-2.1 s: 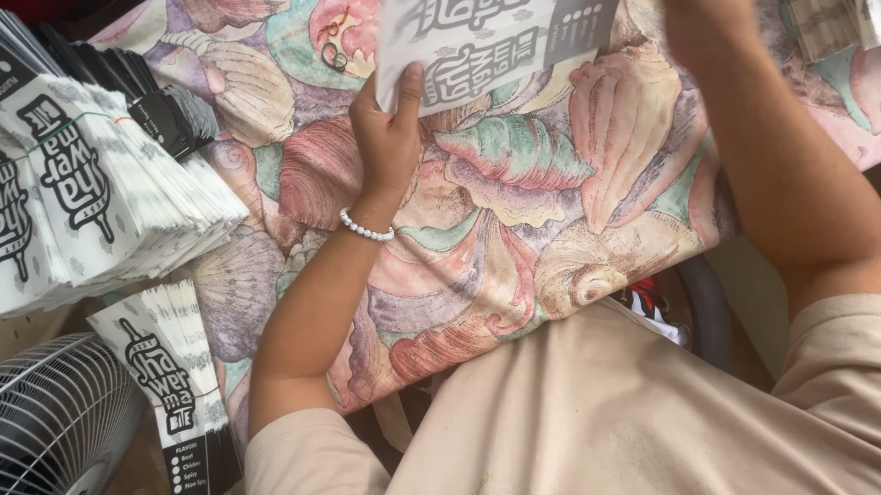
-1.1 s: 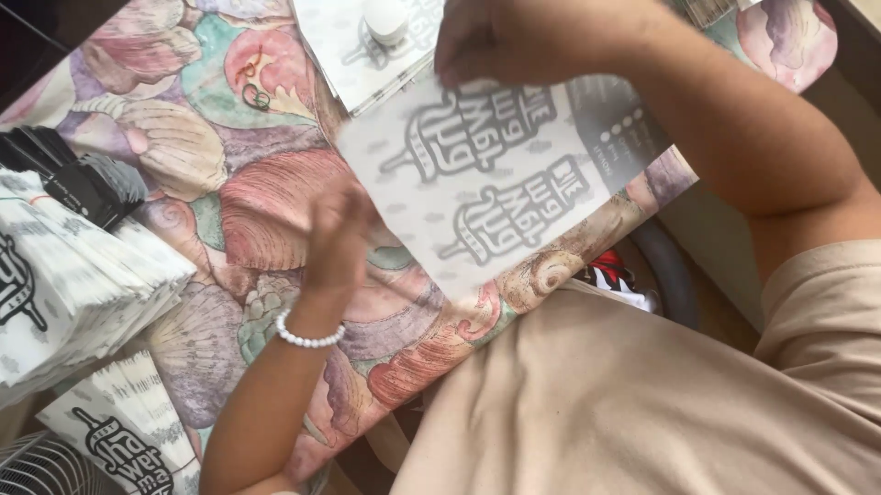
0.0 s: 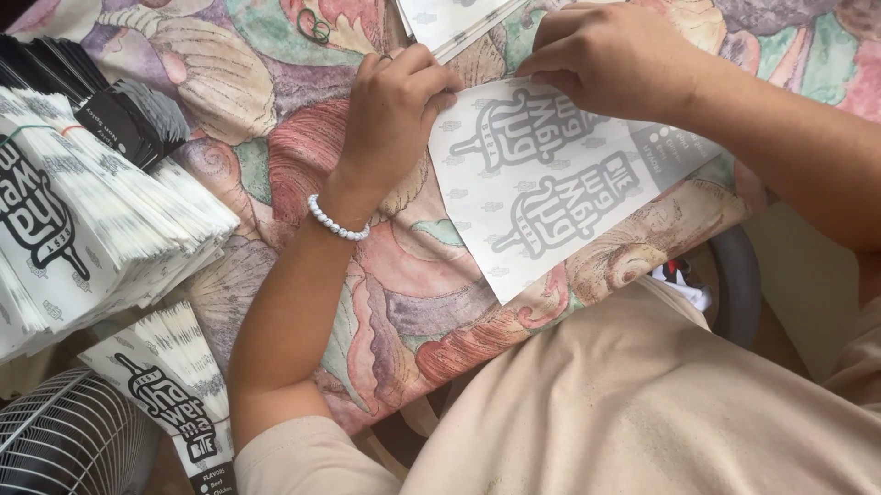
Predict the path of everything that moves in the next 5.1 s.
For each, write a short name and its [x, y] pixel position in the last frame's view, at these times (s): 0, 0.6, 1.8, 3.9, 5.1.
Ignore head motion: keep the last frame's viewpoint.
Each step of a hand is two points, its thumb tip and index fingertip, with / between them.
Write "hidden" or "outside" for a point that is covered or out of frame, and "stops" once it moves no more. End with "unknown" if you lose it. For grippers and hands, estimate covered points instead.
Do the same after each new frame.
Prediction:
printed shawarma paper wrapper: [562, 172] [553, 167] [564, 166] [569, 163] [570, 153]
left hand: [454, 94]/[457, 88] [454, 101]/[449, 98] [461, 131]/[471, 92] [470, 141]/[492, 87] [494, 119]/[542, 66]
right hand: [527, 72]/[521, 74] [556, 78]/[492, 87] [538, 86]/[480, 90] [665, 62]/[577, 69] [734, 44]/[744, 61]

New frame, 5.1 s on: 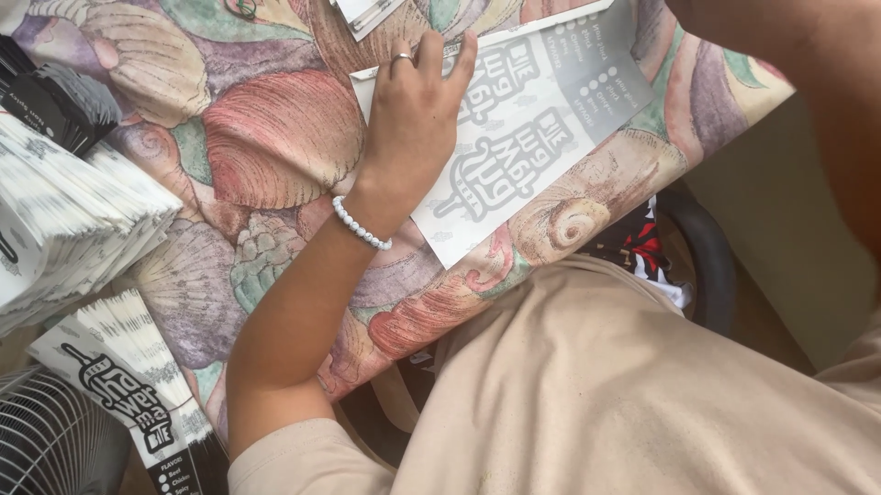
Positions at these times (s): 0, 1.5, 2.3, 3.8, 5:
left hand: [426, 91]/[465, 35] [385, 92]/[434, 47] [387, 103]/[406, 53] [383, 100]/[417, 49] [414, 99]/[408, 48]
right hand: [652, 4]/[662, 20] [568, 35]/[567, 33] [564, 50]/[549, 40] [581, 25]/[579, 68] [573, 48]/[553, 55]

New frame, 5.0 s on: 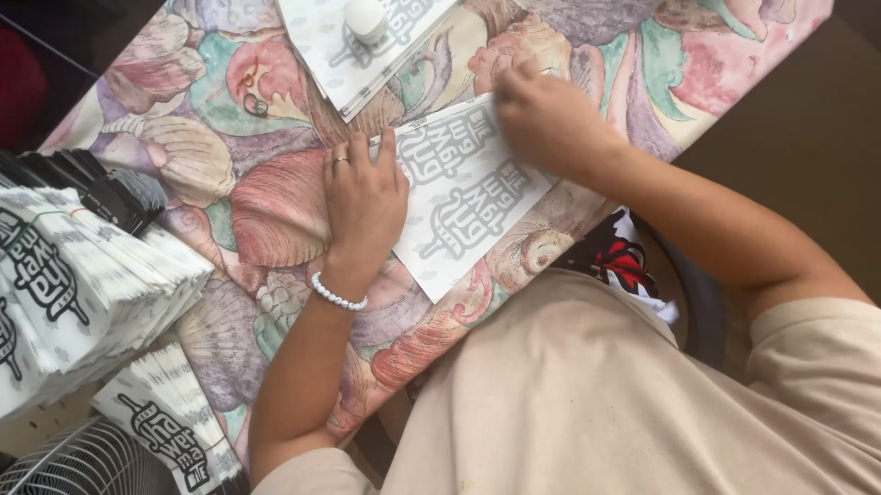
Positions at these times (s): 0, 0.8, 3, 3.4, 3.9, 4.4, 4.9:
printed shawarma paper wrapper: [461, 182] [462, 186] [472, 150] [514, 148] stops
left hand: [396, 166]/[387, 128] [463, 145]/[443, 107] [393, 145]/[396, 138] [425, 192]/[431, 190] [431, 211]/[435, 204] [424, 205]/[429, 195] [419, 205]/[426, 199]
right hand: [523, 110]/[510, 116] [516, 103]/[514, 107] [467, 145]/[468, 141] [479, 223]/[468, 209] [472, 202]/[468, 198] [486, 194]/[477, 190] [492, 194]/[488, 188]

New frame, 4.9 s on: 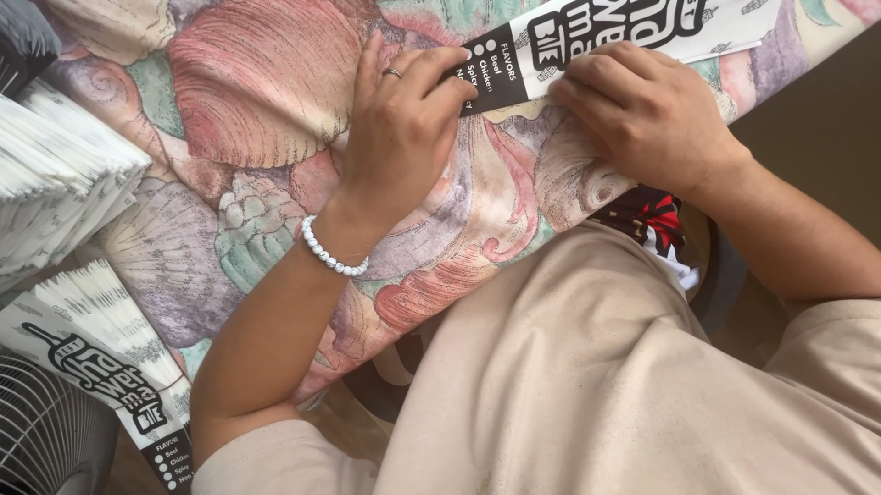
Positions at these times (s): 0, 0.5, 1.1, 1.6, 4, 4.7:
left hand: [456, 100]/[469, 92] [469, 95]/[467, 107] [456, 96]/[462, 109] [437, 111]/[477, 102] [467, 112]/[546, 85] [459, 98]/[511, 68]
right hand: [564, 95]/[557, 85] [589, 85]/[578, 80] [629, 72]/[615, 73] [657, 69]/[635, 68] [659, 49]/[643, 40] [725, 48]/[707, 52]

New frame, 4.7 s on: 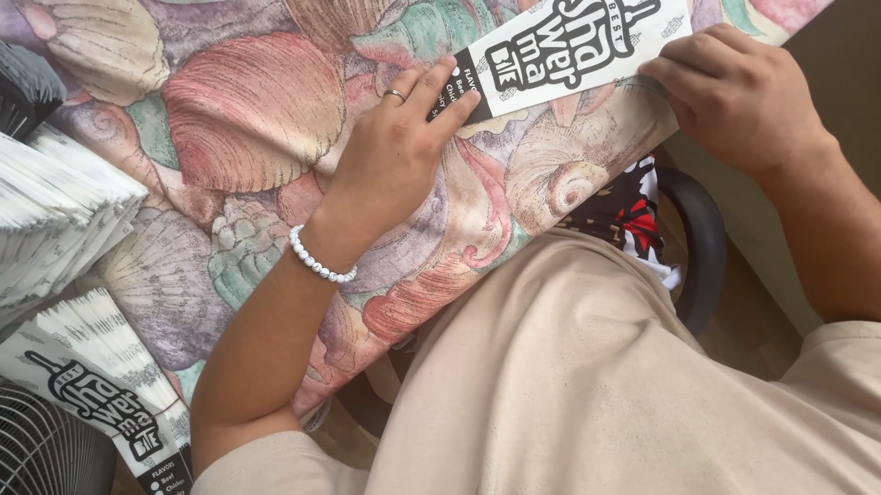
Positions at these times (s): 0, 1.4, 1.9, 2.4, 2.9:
printed shawarma paper wrapper: [562, 49] [567, 46] [541, 57] [571, 46] [572, 41]
left hand: [424, 122]/[468, 93] [414, 136]/[492, 83] [432, 122]/[491, 72] [448, 126]/[517, 86] [496, 87]/[500, 32]
right hand: [661, 65]/[647, 69] [651, 65]/[643, 65] [541, 28]/[522, 25] [637, 67]/[624, 68] [632, 69]/[620, 62]

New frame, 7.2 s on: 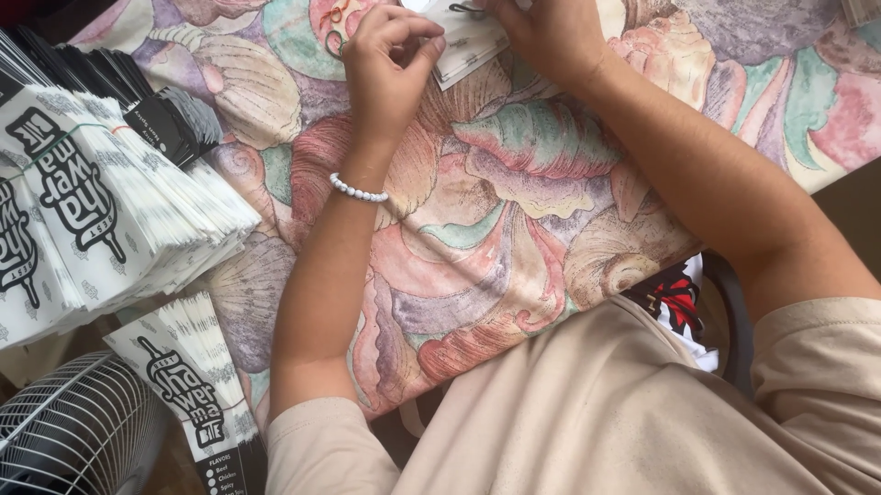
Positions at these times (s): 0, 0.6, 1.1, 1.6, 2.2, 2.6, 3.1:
printed shawarma paper wrapper: [465, 28] outside outside outside [553, 78] [574, 107] [593, 146]
left hand: [441, 36]/[442, 35] [463, 13]/[452, 2] unknown

